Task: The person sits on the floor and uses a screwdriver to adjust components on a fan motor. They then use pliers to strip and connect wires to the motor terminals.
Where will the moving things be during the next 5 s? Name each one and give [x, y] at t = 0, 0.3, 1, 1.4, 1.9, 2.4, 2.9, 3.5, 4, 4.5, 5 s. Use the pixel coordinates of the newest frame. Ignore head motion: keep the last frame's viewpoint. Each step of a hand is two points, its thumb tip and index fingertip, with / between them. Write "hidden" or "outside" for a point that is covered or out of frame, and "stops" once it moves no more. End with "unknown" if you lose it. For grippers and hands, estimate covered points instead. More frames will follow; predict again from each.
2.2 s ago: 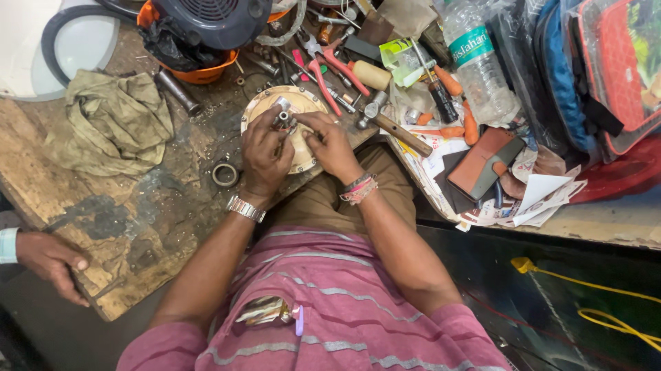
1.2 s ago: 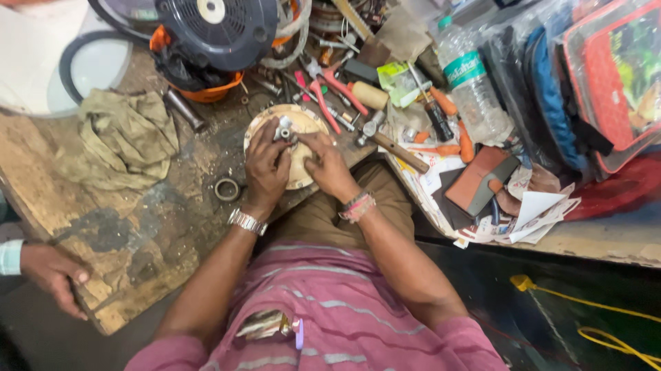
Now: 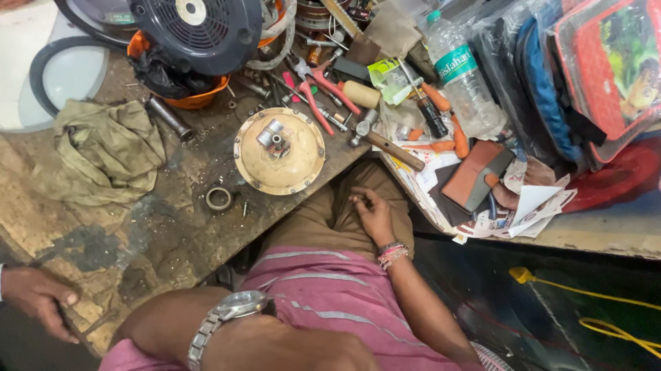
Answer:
red-handled long screwdriver: hidden hidden hidden hidden hidden hidden hidden hidden [380, 63] [375, 69] [371, 51]
black tape roll: [218, 199] [218, 199] [218, 199] [217, 192] [368, 175] hidden hidden hidden [428, 166] stops
cream oil bottle with red nozzle: [360, 94] [360, 94] [360, 94] [360, 94] [360, 94] [360, 94] [362, 73] [346, 94] stops
green plastic packet: [391, 78] [391, 78] [391, 78] [391, 78] [391, 78] [391, 78] [390, 70] [388, 59] [404, 80] hidden hidden
right hand: [356, 197]/[354, 187] [356, 195]/[353, 187] [350, 199]/[347, 192] [350, 198]/[347, 191] [361, 176]/[368, 152] [395, 145]/[402, 127] [368, 91]/[373, 66] [379, 90]/[372, 62] [394, 76]/[403, 73] [391, 66]/[395, 66] [385, 77]/[396, 63]

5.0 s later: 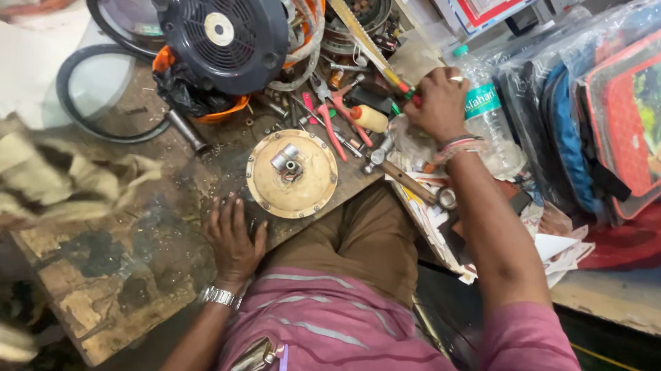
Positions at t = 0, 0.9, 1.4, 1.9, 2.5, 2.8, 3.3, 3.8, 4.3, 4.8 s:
cream ceiling fan motor: [291, 173] [295, 172] [292, 171] [292, 168] [291, 156] stops
red-handled long screwdriver: [395, 80] [362, 213] [351, 217] [307, 220] [278, 181] [285, 172] [275, 160] [270, 158] [279, 166] [279, 166]
black test probes with wire leads: hidden hidden hidden hidden hidden hidden hidden hidden [447, 294] [446, 352]
left hand: [263, 222]/[238, 199] [303, 187]/[289, 147] [294, 175]/[284, 148] [284, 182]/[260, 113] [266, 231]/[262, 219] [257, 220]/[263, 215] [235, 193]/[234, 181] [231, 192]/[227, 179] [337, 237]/[335, 224] [385, 289]/[391, 281]
right hand: [407, 107]/[419, 94] [370, 243]/[372, 229] [365, 246]/[370, 242] [320, 255]/[308, 247] [310, 230]/[308, 212] [410, 275]/[412, 270] [396, 298]/[398, 299] [405, 321]/[408, 325] [457, 320]/[449, 321] outside

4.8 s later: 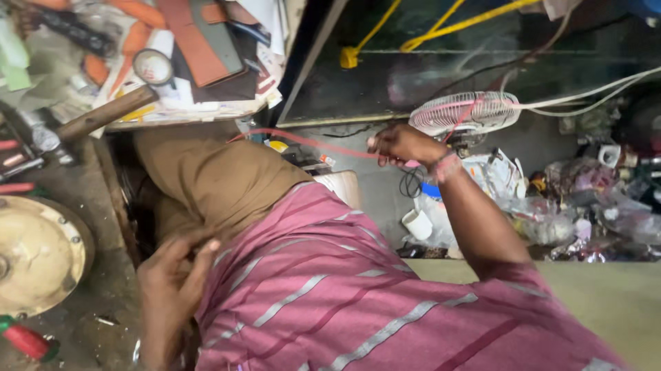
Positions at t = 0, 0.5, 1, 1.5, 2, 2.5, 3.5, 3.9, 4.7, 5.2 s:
black test probes with wire leads: [346, 150] [377, 130] [351, 145] [319, 195] [156, 233] [82, 200] [59, 183] [79, 158] [92, 157] [116, 157]
left hand: [212, 241]/[207, 228] [199, 237]/[189, 224] [224, 229]/[220, 218] [308, 234]/[324, 207] [82, 199]/[116, 163] [125, 193]/[132, 167] [87, 191]/[107, 168] [116, 173]/[130, 162] [129, 172]/[139, 160] [147, 173]/[156, 158]
right hand: [375, 141]/[378, 153] [418, 116]/[442, 99] [343, 138]/[346, 138] [340, 178]/[326, 185] [409, 238]/[408, 246] [261, 228]/[244, 191] [303, 177]/[290, 143] outside outside outside

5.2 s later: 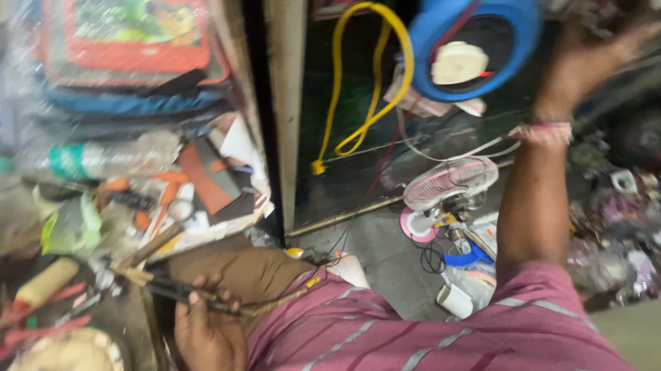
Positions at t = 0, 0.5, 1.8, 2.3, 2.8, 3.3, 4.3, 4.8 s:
cream ceiling fan motor: [67, 352] [67, 352] outside outside outside outside outside outside
black test probes with wire leads: [170, 290] [197, 288] [130, 342] [99, 365] [94, 368] [97, 365] [93, 368] [107, 355]
left hand: [193, 297]/[199, 284] [228, 297]/[231, 284] outside outside outside outside outside outside
right hand: [585, 22]/outside [213, 294]/[206, 299] [146, 331]/[154, 323] [114, 351]/[121, 345] [110, 351]/[119, 343] [109, 354]/[119, 339] [105, 354]/[117, 341] [120, 340]/[130, 329]

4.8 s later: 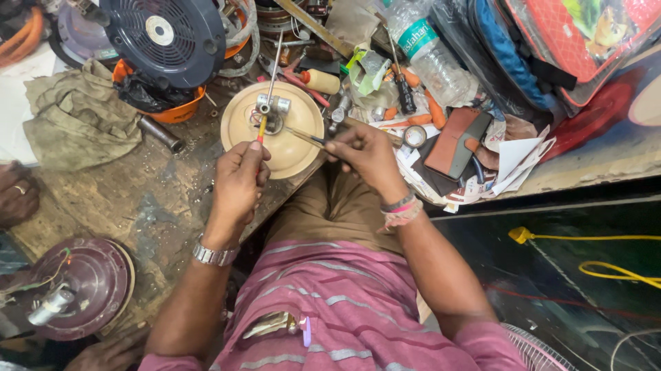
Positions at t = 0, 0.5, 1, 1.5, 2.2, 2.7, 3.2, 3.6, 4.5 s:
black test probes with wire leads: [318, 141] [323, 143] [312, 142] [312, 139] [310, 142] [310, 142] [312, 149] [307, 145] [349, 168]
right hand: [332, 145]/[339, 147] [337, 146]/[343, 150] [324, 144]/[330, 148] [323, 143]/[328, 146] [321, 144]/[328, 148] [321, 145]/[327, 148] [319, 147]/[326, 151] [318, 148]/[326, 151] [352, 145]/[343, 147]

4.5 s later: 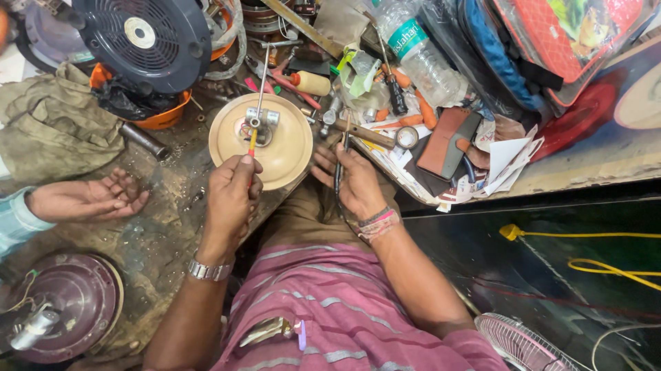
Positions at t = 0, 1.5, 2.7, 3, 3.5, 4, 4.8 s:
cream ceiling fan motor: [260, 140] [119, 200] [41, 200] hidden hidden hidden hidden
red-handled long screwdriver: [253, 139] [107, 201] [231, 228] [273, 149] [277, 167] [232, 74] hidden
black test probes with wire leads: [339, 170] [341, 176] [356, 183] [367, 192] [367, 200] [369, 198] [398, 215]
left hand: [247, 158]/[258, 173] [116, 213]/[136, 217] [247, 245]/[252, 248] [268, 133]/[280, 145] [274, 146]/[264, 141] [236, 77]/[222, 69] [402, 240]/[403, 241]
right hand: [341, 147]/[332, 149] [336, 178]/[329, 178] [351, 188]/[343, 187] [362, 196]/[354, 194] [362, 199]/[354, 198] [363, 204]/[355, 202] outside

